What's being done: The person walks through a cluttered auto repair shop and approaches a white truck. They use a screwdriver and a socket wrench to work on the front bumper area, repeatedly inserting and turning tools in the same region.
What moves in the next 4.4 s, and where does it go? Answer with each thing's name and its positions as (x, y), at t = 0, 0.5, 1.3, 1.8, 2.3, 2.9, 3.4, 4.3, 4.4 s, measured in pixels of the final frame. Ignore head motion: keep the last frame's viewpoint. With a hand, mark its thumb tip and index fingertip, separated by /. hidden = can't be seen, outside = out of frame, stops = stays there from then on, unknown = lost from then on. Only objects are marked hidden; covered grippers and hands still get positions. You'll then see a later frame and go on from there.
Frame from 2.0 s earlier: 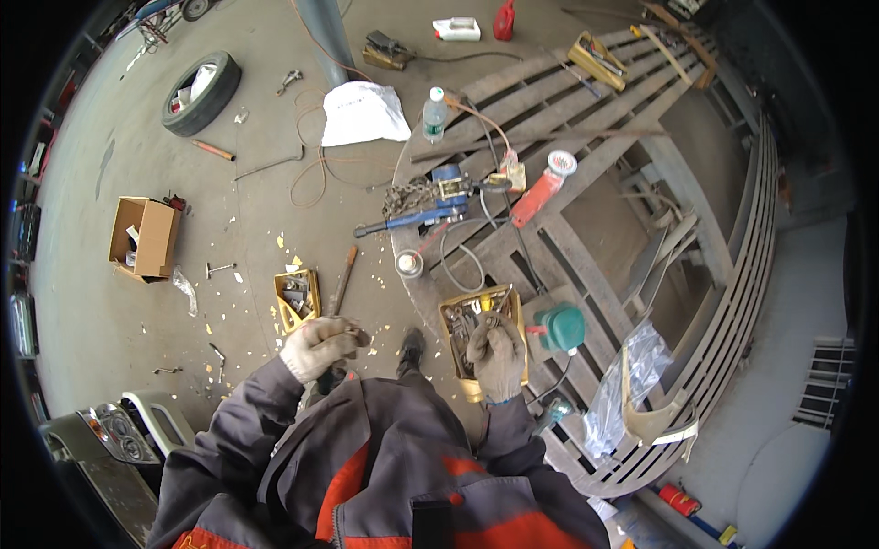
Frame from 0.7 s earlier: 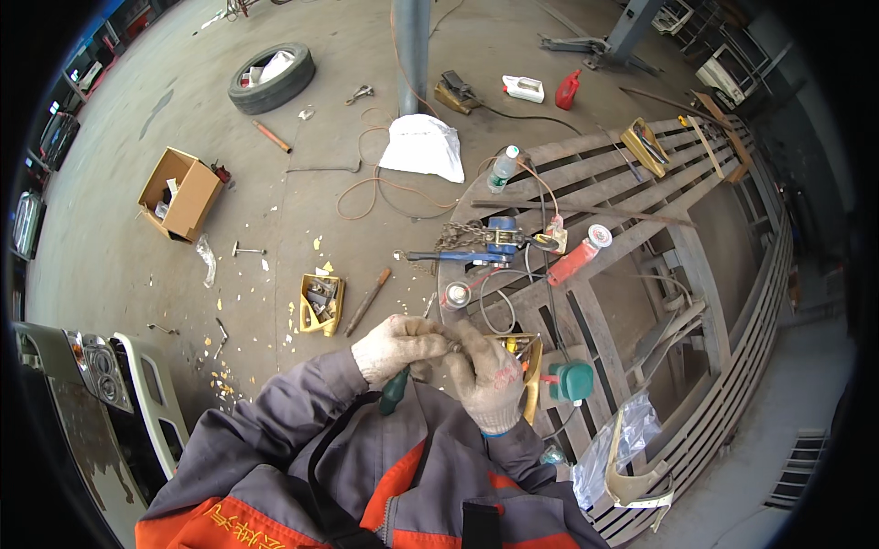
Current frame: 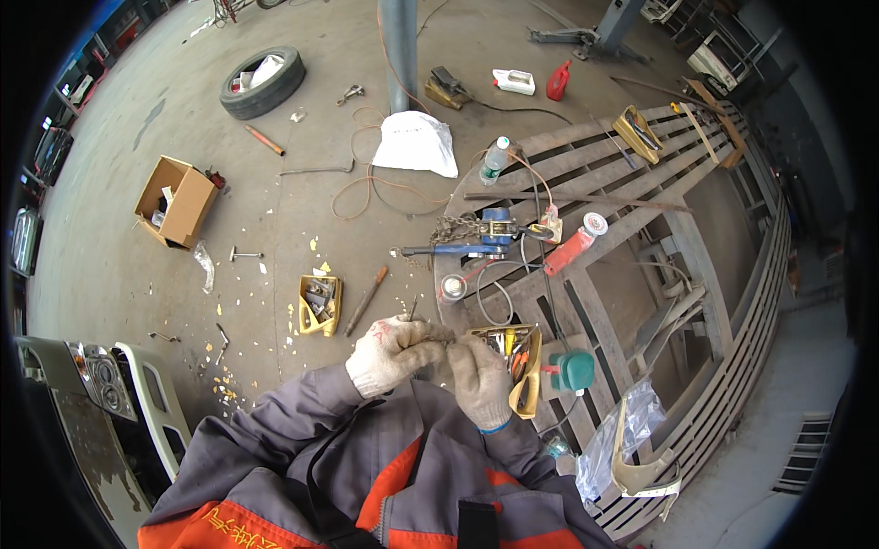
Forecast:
green-handled screwdriver: (408, 321) (409, 319) (401, 384) hidden hidden (437, 375) (446, 381) (459, 386) (456, 385)
small metal bolt: (448, 342) (450, 343) (441, 353) (441, 355) (451, 355) (480, 358) hidden hidden hidden
left hand: (435, 354)/(445, 336) (433, 355)/(444, 337) (425, 360)/(437, 348) (424, 360)/(438, 348) (432, 358)/(444, 350) (479, 358)/(484, 350) (505, 362)/(504, 353) (513, 365)/(508, 371) (514, 363)/(510, 368)
right hand: (452, 348)/(456, 347) (459, 347)/(455, 348) (448, 359)/(442, 363) (455, 357)/(443, 364) (455, 361)/(458, 352) (479, 370)/(486, 360) (519, 380)/(530, 374) stops

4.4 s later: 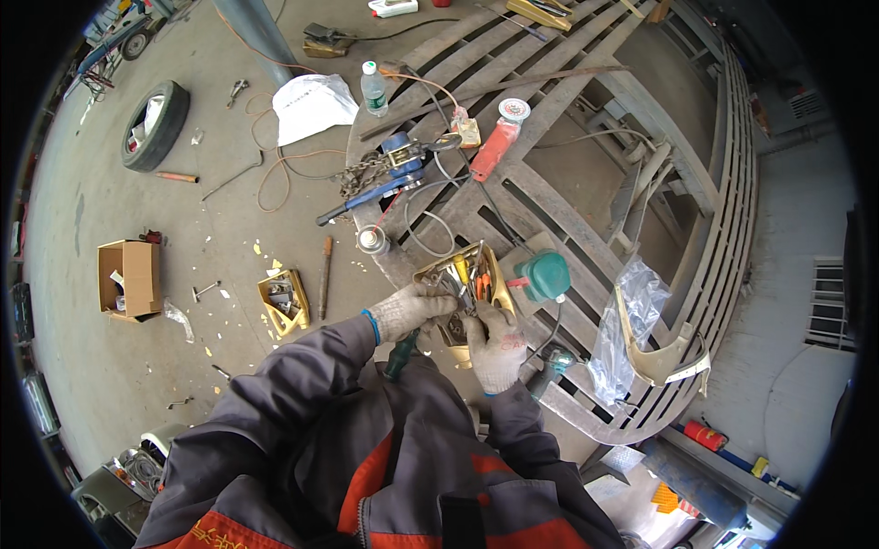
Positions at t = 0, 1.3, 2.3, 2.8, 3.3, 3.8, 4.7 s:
green-handled screwdriver: (405, 347) (219, 410) (126, 413) (97, 402) (97, 415) (99, 440) (101, 445)
left hand: (457, 302)/(459, 306) (199, 367)/(214, 357) (116, 412)/(117, 401) (109, 432)/(110, 427) (105, 448)/(110, 445) (111, 461)/(115, 460) (105, 456)/(109, 454)
right hand: (470, 319)/(481, 306) (203, 365)/(188, 360) (115, 388)/(120, 389) (91, 391)/(92, 392) (91, 408)/(95, 411) (96, 440)/(100, 443) (101, 450)/(105, 453)

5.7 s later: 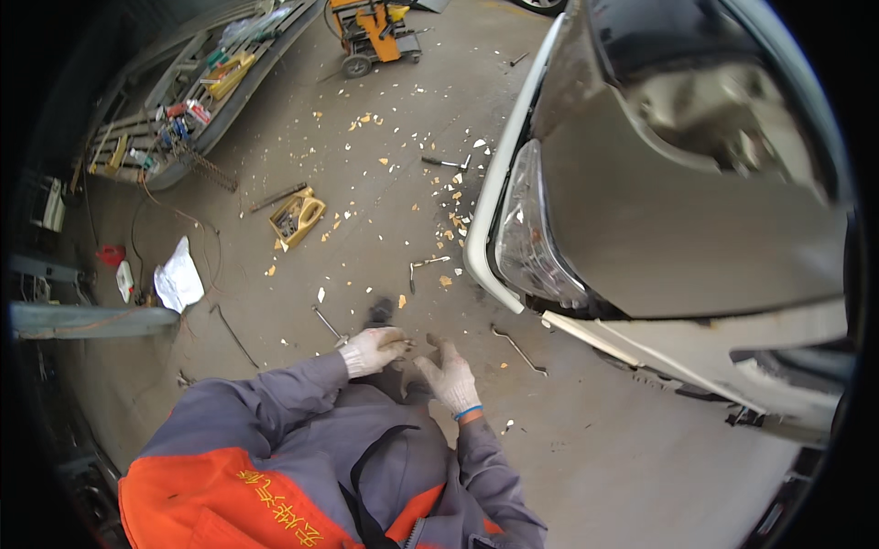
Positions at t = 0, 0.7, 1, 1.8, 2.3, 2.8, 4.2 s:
green-handled screwdriver: hidden hidden hidden hidden (500, 294) (508, 269) (553, 332)
metal socket wrench with extension: (418, 265) (418, 265) (422, 270) (550, 428) (570, 431) hidden hidden
left hand: (404, 345)/(408, 340) (372, 280)/(376, 280) (382, 273)/(386, 275) (528, 332)/(527, 327) (566, 323)/(562, 315) (560, 315)/(566, 302) (584, 339)/(573, 297)
right hand: (425, 358)/(437, 340) (410, 284)/(420, 274) (422, 275)/(425, 267) (547, 445)/(553, 438) (574, 360)/(582, 358) (576, 321)/(578, 319) (573, 278)/(570, 274)

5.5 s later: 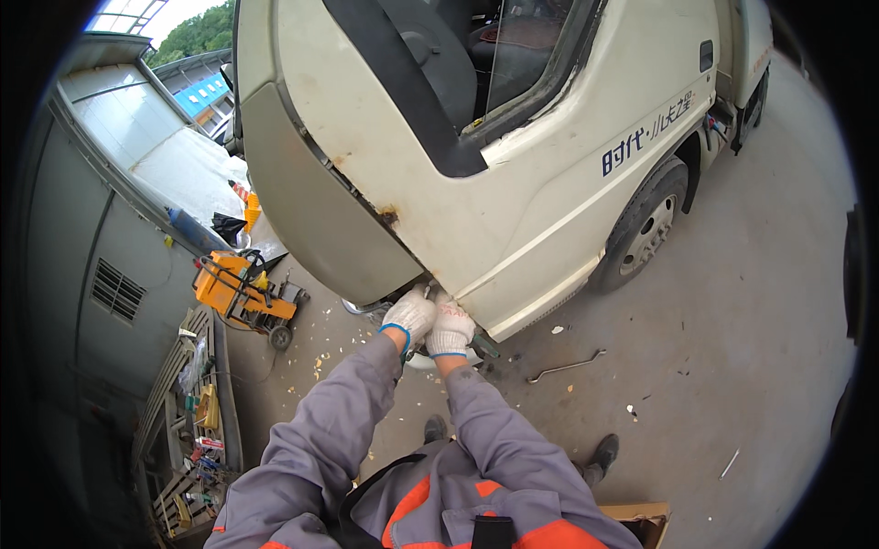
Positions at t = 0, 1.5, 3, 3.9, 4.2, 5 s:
green-handled screwdriver: (479, 340) (490, 350) (442, 401) (444, 388) stops
metal socket wrench with extension: hidden hidden (469, 370) (488, 342) stops
left hand: (426, 303)/(425, 293) (402, 395)/(407, 387) (466, 346)/(471, 364) (477, 320)/(482, 332) (474, 325)/(481, 333) (473, 326)/(479, 329)
right hand: (433, 315)/(439, 302) (443, 291)/(456, 309) (480, 409)/(482, 368) (488, 357)/(507, 342) (485, 355)/(494, 346) (486, 357)/(502, 338)

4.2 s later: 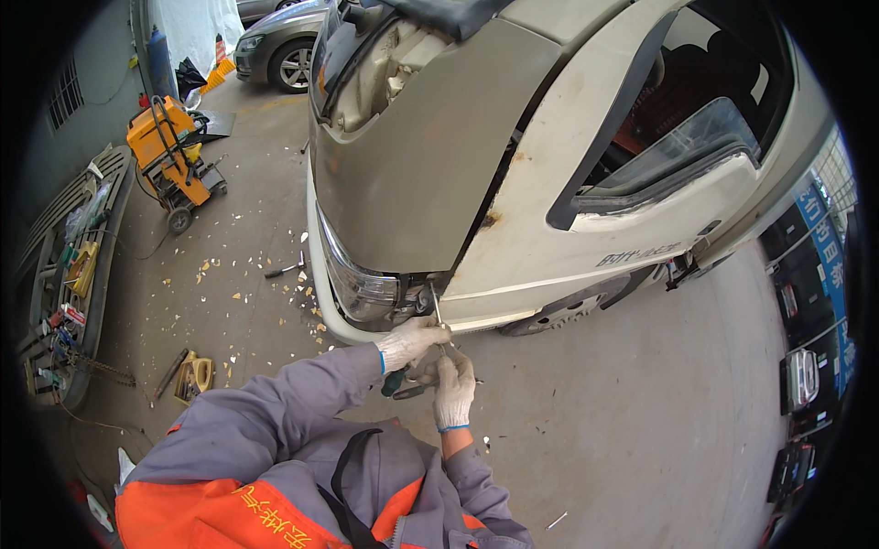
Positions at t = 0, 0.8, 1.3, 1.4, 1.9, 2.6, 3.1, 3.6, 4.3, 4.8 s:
green-handled screwdriver: (400, 373) (397, 375) (399, 370) (399, 368) (395, 370) (396, 378) (405, 374) (418, 375) (427, 379) (427, 377)
left hand: (451, 332)/(447, 338) (452, 333)/(448, 334) (449, 329)/(447, 330) (451, 328)/(447, 330) (453, 326)/(447, 330) (456, 325)/(448, 329) (445, 316)/(447, 325) (437, 301)/(446, 306) (433, 289)/(435, 294) (430, 288)/(433, 294)
right hand: (442, 360)/(445, 353) (443, 362)/(461, 350) (443, 364)/(467, 350) (443, 363)/(460, 351) (438, 365)/(442, 357) (445, 364)/(464, 345) (455, 353)/(465, 352) stops

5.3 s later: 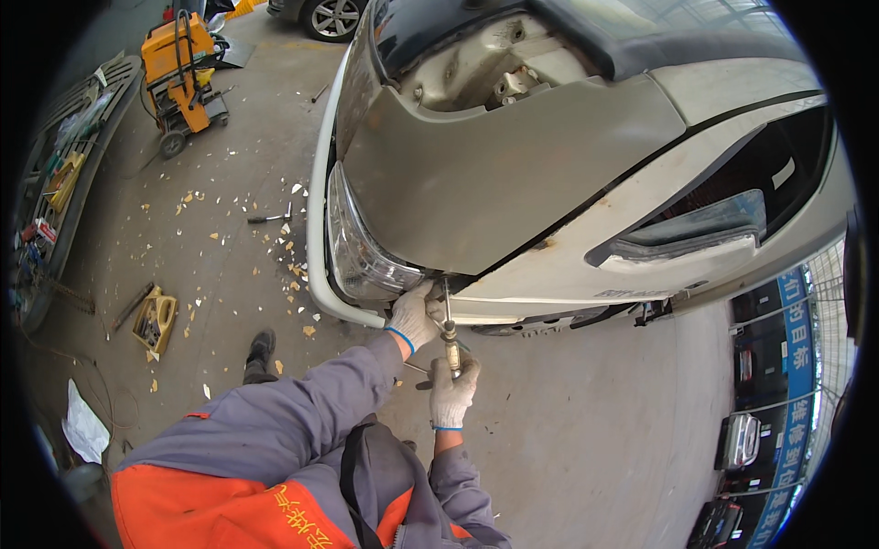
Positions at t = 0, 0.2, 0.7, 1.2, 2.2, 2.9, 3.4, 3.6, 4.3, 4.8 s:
green-handled screwdriver: (415, 366) (455, 343) (451, 336) (451, 334) (447, 332) (450, 329) (448, 328) (449, 331) stops

